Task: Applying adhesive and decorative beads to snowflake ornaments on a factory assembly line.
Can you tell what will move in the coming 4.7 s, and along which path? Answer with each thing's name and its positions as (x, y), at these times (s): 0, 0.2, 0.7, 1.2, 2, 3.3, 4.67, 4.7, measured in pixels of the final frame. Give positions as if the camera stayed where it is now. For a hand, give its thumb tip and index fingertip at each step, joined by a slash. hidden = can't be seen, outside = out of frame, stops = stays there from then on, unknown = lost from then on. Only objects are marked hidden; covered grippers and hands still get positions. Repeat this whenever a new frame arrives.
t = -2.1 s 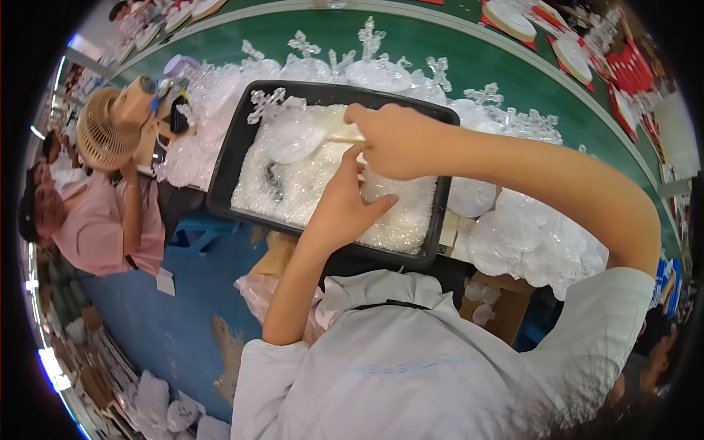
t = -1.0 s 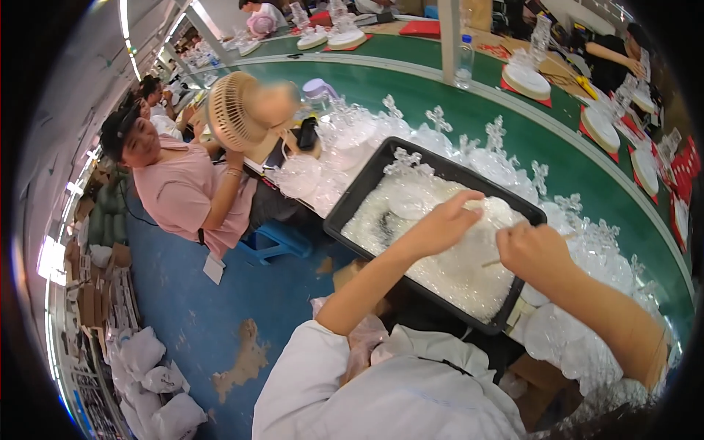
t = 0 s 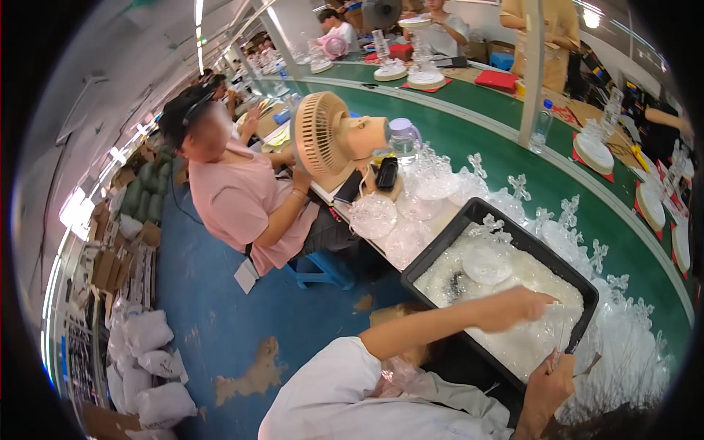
clear cross ornament with round base: (486, 254) (486, 254) (486, 254) (486, 254) (486, 254) (486, 254) (526, 261) (528, 259)
thin wooden brush with gold tip: (572, 376) (576, 377) (582, 378) (548, 390) hidden hidden (608, 298) (606, 300)
left hand: (537, 284)/(553, 281) (530, 292)/(547, 285) (531, 300)/(546, 284) (534, 302)/(555, 288) (544, 288)/(527, 297) (537, 310)/(539, 308) (517, 293)/(530, 282) (517, 292)/(530, 282)
right hand: (553, 356)/(556, 360) (560, 352)/(563, 352) (563, 348)/(569, 348) (555, 363)/(567, 357) unknown

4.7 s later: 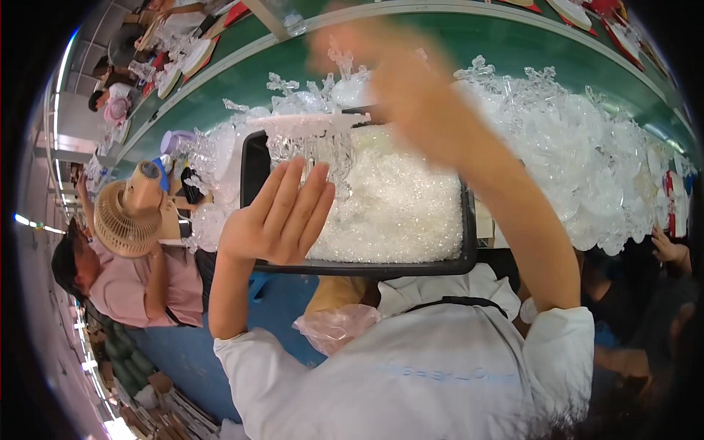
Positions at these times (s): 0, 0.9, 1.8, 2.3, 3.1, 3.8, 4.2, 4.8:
clear cross ornament with round base: (311, 152) (335, 166) (348, 171) (355, 171) (356, 169) (357, 183) (360, 183) (356, 175)
thin wooden brush with gold tip: (439, 113) (427, 194) (402, 221) (395, 232) (391, 236) (376, 236) (370, 238) (481, 206)
left hand: (314, 202)/(318, 180) (314, 143)/(304, 125) (327, 172)/(312, 144) (331, 164)/(313, 142) (332, 153)/(315, 134) (317, 139)/(310, 120) (323, 141)/(315, 120) (365, 203)/(388, 201)
right hand: (367, 86)/(359, 74) (419, 192)/(416, 178) (394, 240)/(393, 219) (389, 247)/(386, 226) (388, 245)/(385, 230) (384, 251)/(376, 237) (375, 256)/(367, 239) (482, 238)/(502, 241)

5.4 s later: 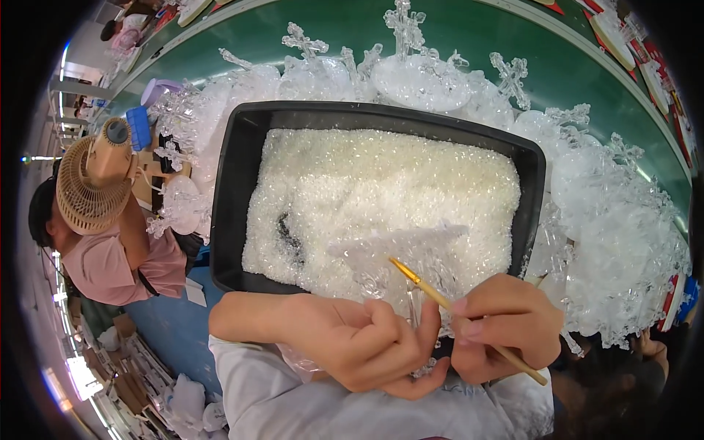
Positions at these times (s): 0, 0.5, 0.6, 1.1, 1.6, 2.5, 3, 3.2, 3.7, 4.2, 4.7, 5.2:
thin wooden brush with gold tip: (464, 319) (477, 330) (472, 323) (516, 327) (513, 316) (438, 339) (426, 347) (424, 327) (419, 332) (419, 341) (440, 326) (462, 325)
left hand: (411, 329)/(438, 348) (406, 324)/(437, 345) (406, 324)/(438, 346) (389, 345)/(417, 377) (369, 278)/(394, 281) (349, 286)/(311, 211) (339, 292)/(312, 246) (345, 290)/(320, 249) (342, 284)/(328, 244) (339, 285)/(328, 247) (347, 307)/(324, 241) (349, 278)/(347, 258)
right hand: (443, 336)/(460, 326) (456, 341)/(470, 337) (461, 343)/(478, 337) (515, 337)/(520, 337) (531, 349)/(553, 350) (412, 359)/(432, 340) (405, 354)/(418, 348) (408, 337)/(423, 331) (412, 346)/(418, 333) (414, 355)/(421, 351) (425, 344)/(437, 326) (434, 318)/(446, 315)

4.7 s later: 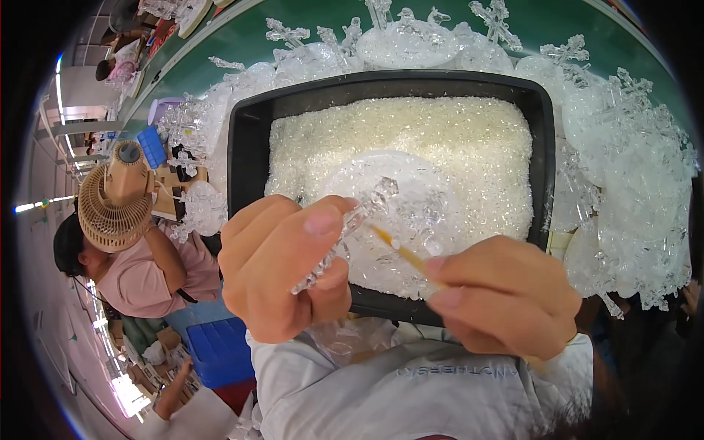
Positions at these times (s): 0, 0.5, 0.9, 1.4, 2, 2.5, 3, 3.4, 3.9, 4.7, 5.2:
clear cross ornament with round base: (383, 222) (385, 223) (381, 222) (387, 223) (372, 220) (370, 220) (372, 217) (369, 217) (362, 214) (346, 206) (351, 210)
thin wooden brush with gold tip: (451, 286) (477, 284) (490, 282) (509, 285) (473, 284) (499, 292) (492, 302) (497, 314) (496, 327) (474, 330) (516, 320)
left hand: (337, 267)/(296, 196) (343, 239)/(323, 210) (330, 273)/(287, 192) (310, 263)/(280, 197) (307, 259)/(256, 180) (313, 256)/(263, 182) (311, 247)/(282, 196) (302, 255)/(256, 189) (260, 243)/(225, 185) (265, 181)/(245, 124) (254, 211)/(225, 153)
right hand: (439, 309)/(445, 284) (448, 279)/(454, 272) (476, 276)/(485, 259) (480, 274)/(496, 254) (453, 275)/(472, 274) (477, 289)/(501, 277) (467, 318)/(502, 307) (467, 337)/(504, 323) (472, 378)/(495, 334) (455, 367)/(479, 345) (512, 341)/(529, 351)

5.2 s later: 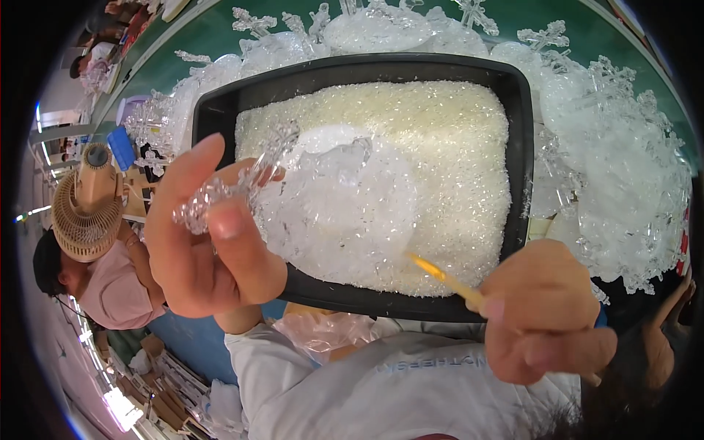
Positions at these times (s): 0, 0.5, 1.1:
clear cross ornament with round base: (313, 201) (317, 206) (308, 240)
thin wooden brush with gold tip: (500, 315) (497, 305) (521, 330)
left hand: (208, 209)/(180, 148) (200, 277)/(160, 196) (248, 299)/(182, 299)
right hand: (497, 337)/(517, 347) (463, 329)/(513, 320) (510, 347)/(530, 353)

